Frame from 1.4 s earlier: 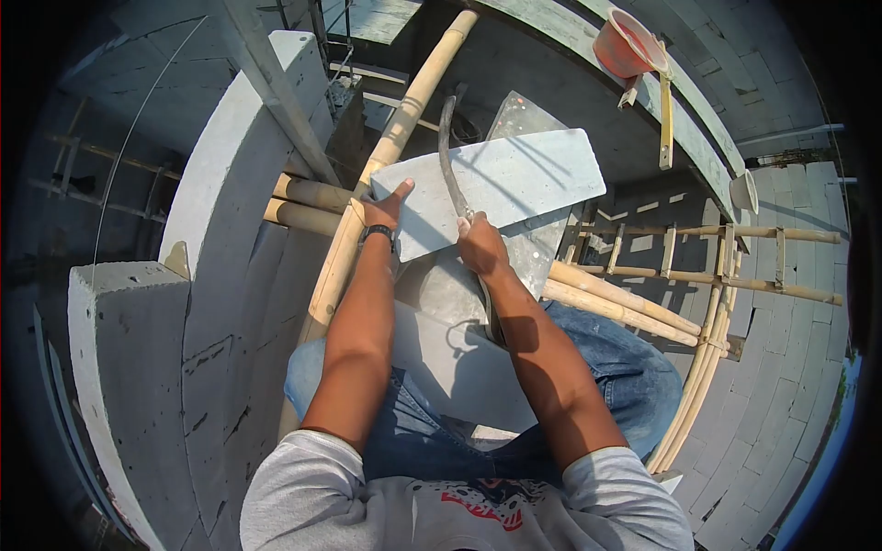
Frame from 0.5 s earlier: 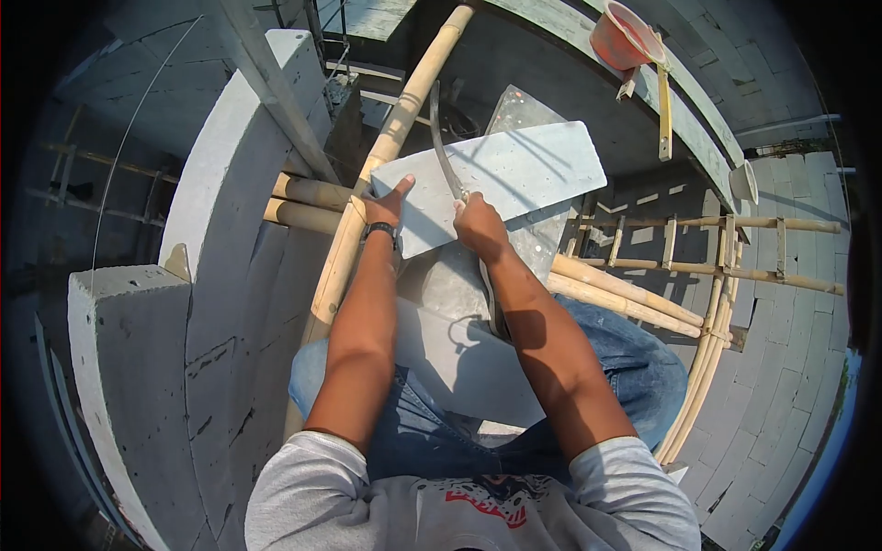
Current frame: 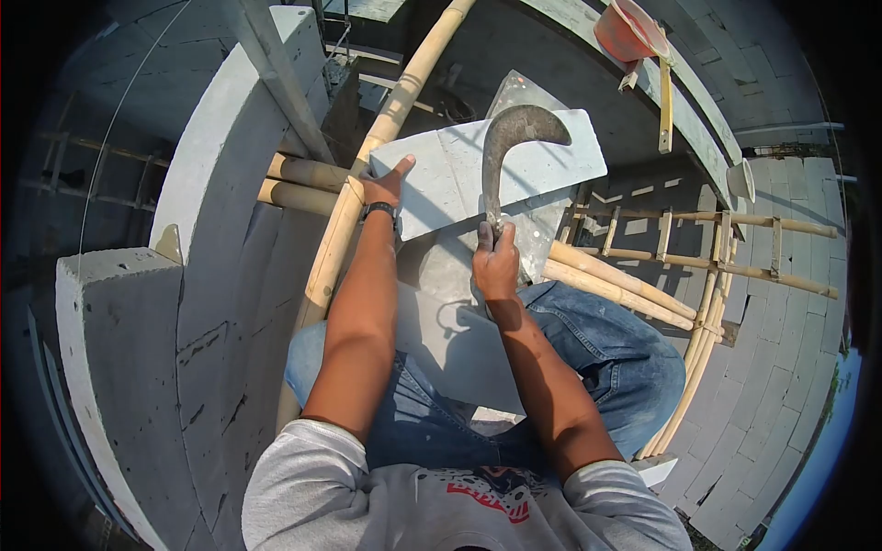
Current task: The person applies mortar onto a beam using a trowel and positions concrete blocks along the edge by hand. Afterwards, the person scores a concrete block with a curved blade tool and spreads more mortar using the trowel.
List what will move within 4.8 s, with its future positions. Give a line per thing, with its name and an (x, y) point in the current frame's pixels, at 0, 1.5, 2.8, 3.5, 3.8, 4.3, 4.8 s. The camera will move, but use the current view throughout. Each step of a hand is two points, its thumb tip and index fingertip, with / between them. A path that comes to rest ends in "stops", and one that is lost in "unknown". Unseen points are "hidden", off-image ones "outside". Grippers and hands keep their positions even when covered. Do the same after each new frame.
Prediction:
curved sickle blade: (496, 154) (493, 147) (447, 140) (490, 163) (498, 135) (624, 111) (639, 131)
left hand: (412, 163)/(374, 171) (411, 160)/(371, 168) (408, 164)/(368, 175) (412, 162)/(364, 174) (414, 160)/(369, 172) (385, 171)/(367, 187) (375, 152)/(393, 159)
right hand: (484, 227)/(491, 227) (478, 226)/(488, 230) (467, 203)/(481, 207) (481, 250)/(494, 248) (503, 207)/(510, 215) (616, 150)/(620, 164) (613, 155)/(609, 166)

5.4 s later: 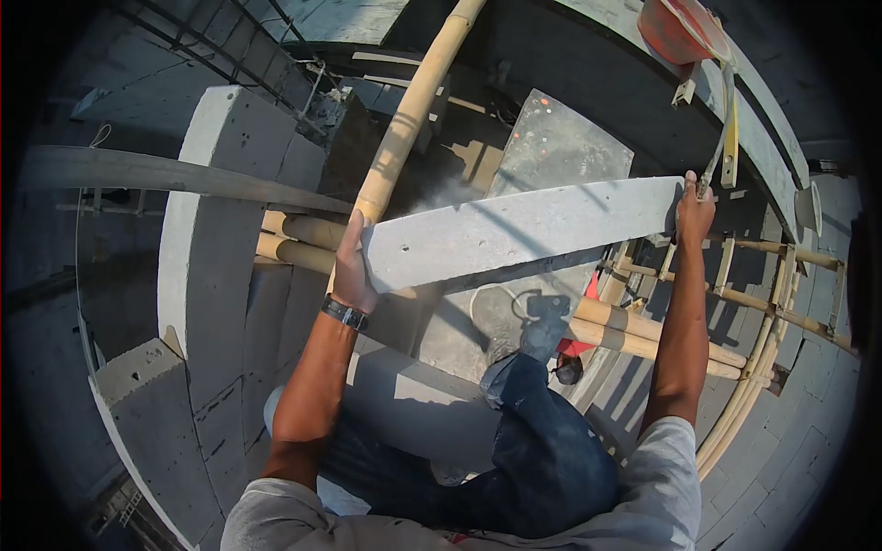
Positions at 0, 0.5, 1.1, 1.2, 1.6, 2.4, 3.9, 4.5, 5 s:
long white concrete block: (524, 231) (526, 230) (502, 228) (502, 223) (514, 218) (510, 211) (510, 202) stops
curved sickle blade: (725, 131) (734, 174) (656, 89) (641, 94) (435, 201) (615, 185) (636, 236) (448, 160) (517, 197)
left hand: (366, 214)/(399, 210) (363, 226)/(385, 209) (347, 227)/(385, 224) (367, 232)/(389, 234) (387, 246)/(398, 244) (389, 244)/(397, 250) (387, 237)/(397, 247) (389, 239)/(400, 253) (394, 240)/(399, 253)
right hand: (690, 172)/(687, 192) (688, 202)/(685, 218) (640, 140)/(647, 158) (607, 160)/(607, 177) (449, 287)/(461, 295) (452, 278)/(456, 288) (445, 308)/(453, 302) (456, 265)/(457, 267) (462, 315)/(465, 313)

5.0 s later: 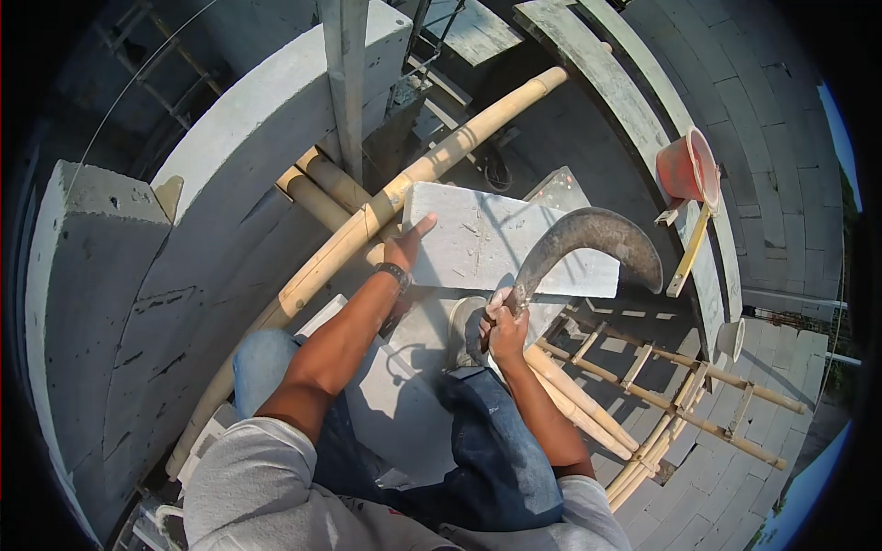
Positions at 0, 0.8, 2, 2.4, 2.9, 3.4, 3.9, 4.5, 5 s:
long white concrete block: (510, 244) (512, 242) (547, 256) (547, 256) (525, 255) (511, 278) (512, 262) (506, 268) (517, 266)
small concrete block offcut: hidden hidden (472, 201) (502, 212) (586, 178) (578, 221) (571, 219) stops
curved sickle blade: (572, 231) (594, 183) (587, 292) (613, 296) (646, 242) (624, 302) (609, 238) (593, 208) (578, 202)
left hand: (429, 224)/(414, 239) (431, 220)/(413, 235) (463, 192)/(466, 192) (504, 196)/(499, 199) (606, 169)/(586, 158) (597, 213)/(590, 186) (494, 208)/(470, 197) (480, 236)/(465, 236) (466, 230)/(444, 220)
right hand: (490, 302)/(491, 302) (522, 286)/(528, 289) (543, 338)/(539, 338) (570, 338)/(571, 338) (619, 268)/(616, 278) (584, 329)/(580, 338) (594, 294)/(605, 298) (601, 263)/(623, 258) (595, 320)/(580, 326)

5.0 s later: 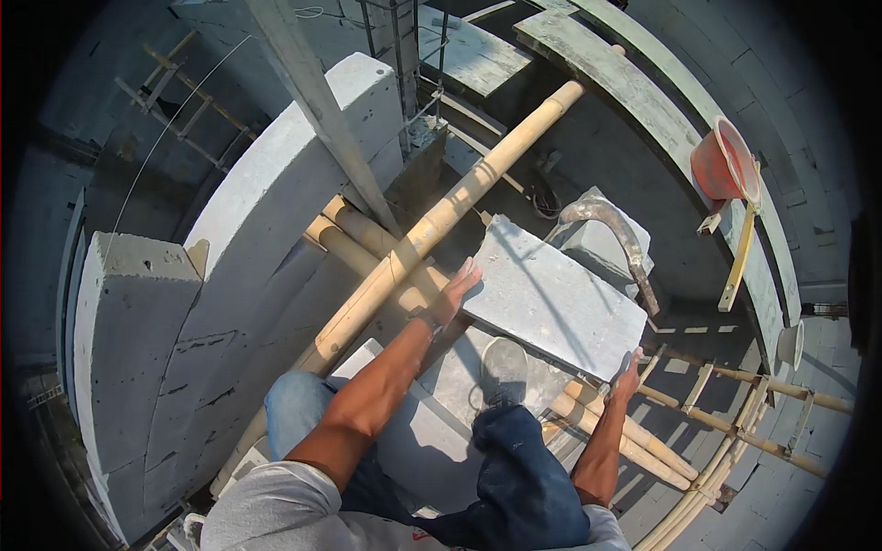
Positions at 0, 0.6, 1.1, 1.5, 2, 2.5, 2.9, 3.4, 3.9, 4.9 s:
long white concrete block: (554, 299) (549, 317) (518, 304) (513, 314) stops
wooden-handled trowel: hidden hidden outside outside outside outside outside (215, 538) (225, 251) (253, 162)
left hand: (481, 270)/(467, 260) (495, 297)/(468, 255) (427, 319)/(401, 309) (248, 510)/(267, 496) outside outside outside outside outside (364, 529)/(359, 525)
right hand: (637, 350)/(624, 356) (643, 345)/(664, 349) (515, 327)/(524, 301) (328, 495)/(353, 480) outside outside/(247, 545) outside/(245, 545) outside/(247, 541) (285, 233)/(281, 222) (312, 184)/(301, 153)

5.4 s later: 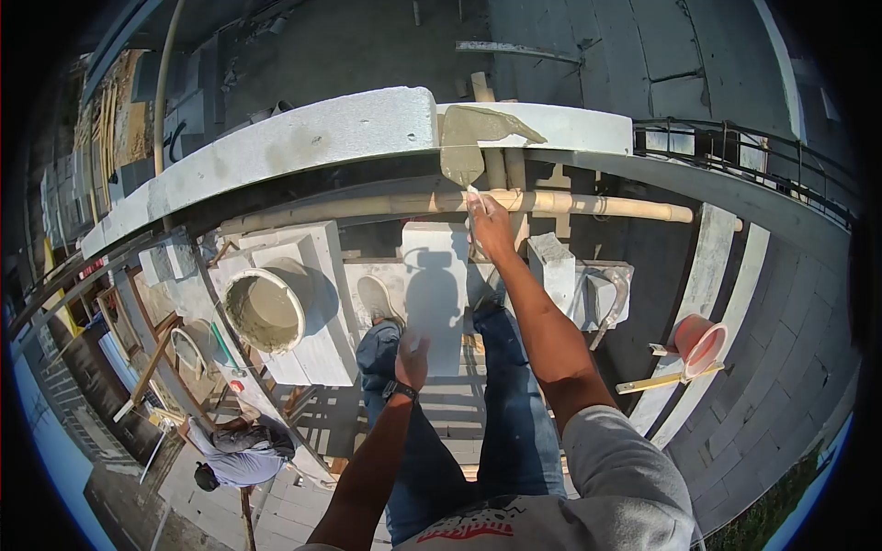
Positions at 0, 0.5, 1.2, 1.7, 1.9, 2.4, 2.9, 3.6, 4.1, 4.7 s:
wooden-handled trowel: (463, 165) (492, 142) (503, 159) (543, 158) (508, 167) (474, 123) (534, 173) (533, 117) (498, 129) (553, 149)
left hand: (424, 338)/(416, 331) (404, 343)/(398, 341) (417, 335)/(407, 325) (423, 334)/(413, 327) (426, 334)/(416, 325) (429, 336)/(417, 329) (427, 333)/(418, 328) (429, 338)/(417, 328) (425, 331)/(414, 324) (420, 334)/(412, 330)
right hand: (473, 195)/(469, 209) (499, 174)/(508, 179) (501, 203)/(516, 201) (538, 193)/(537, 198) (519, 204)/(517, 217) (492, 142)/(499, 159) (530, 210)/(518, 220) (531, 141)/(541, 156) (538, 179)/(537, 154) (534, 186)/(543, 193)

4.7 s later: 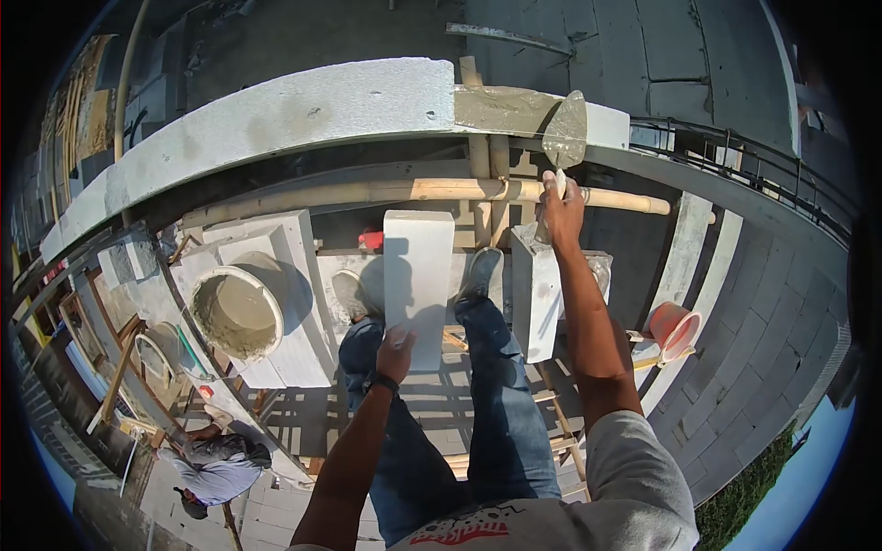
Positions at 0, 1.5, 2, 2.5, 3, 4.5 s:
wooden-handled trowel: (565, 141) (532, 122) (500, 143) (540, 152) (515, 196) (470, 344)
white mortar bucket: (240, 311) (240, 311) (240, 311) (240, 311) (240, 311) (377, 306)
left hand: (413, 332)/(401, 327) (400, 332)/(391, 326) (405, 330)/(394, 324) (398, 327)/(386, 320) (385, 325)/(375, 316) (340, 374)/(365, 361)
right hand: (544, 177)/(549, 184) (543, 191)/(550, 162) (497, 178)/(495, 183) (535, 187)/(536, 188) (515, 239)/(511, 245) (471, 363)/(473, 340)

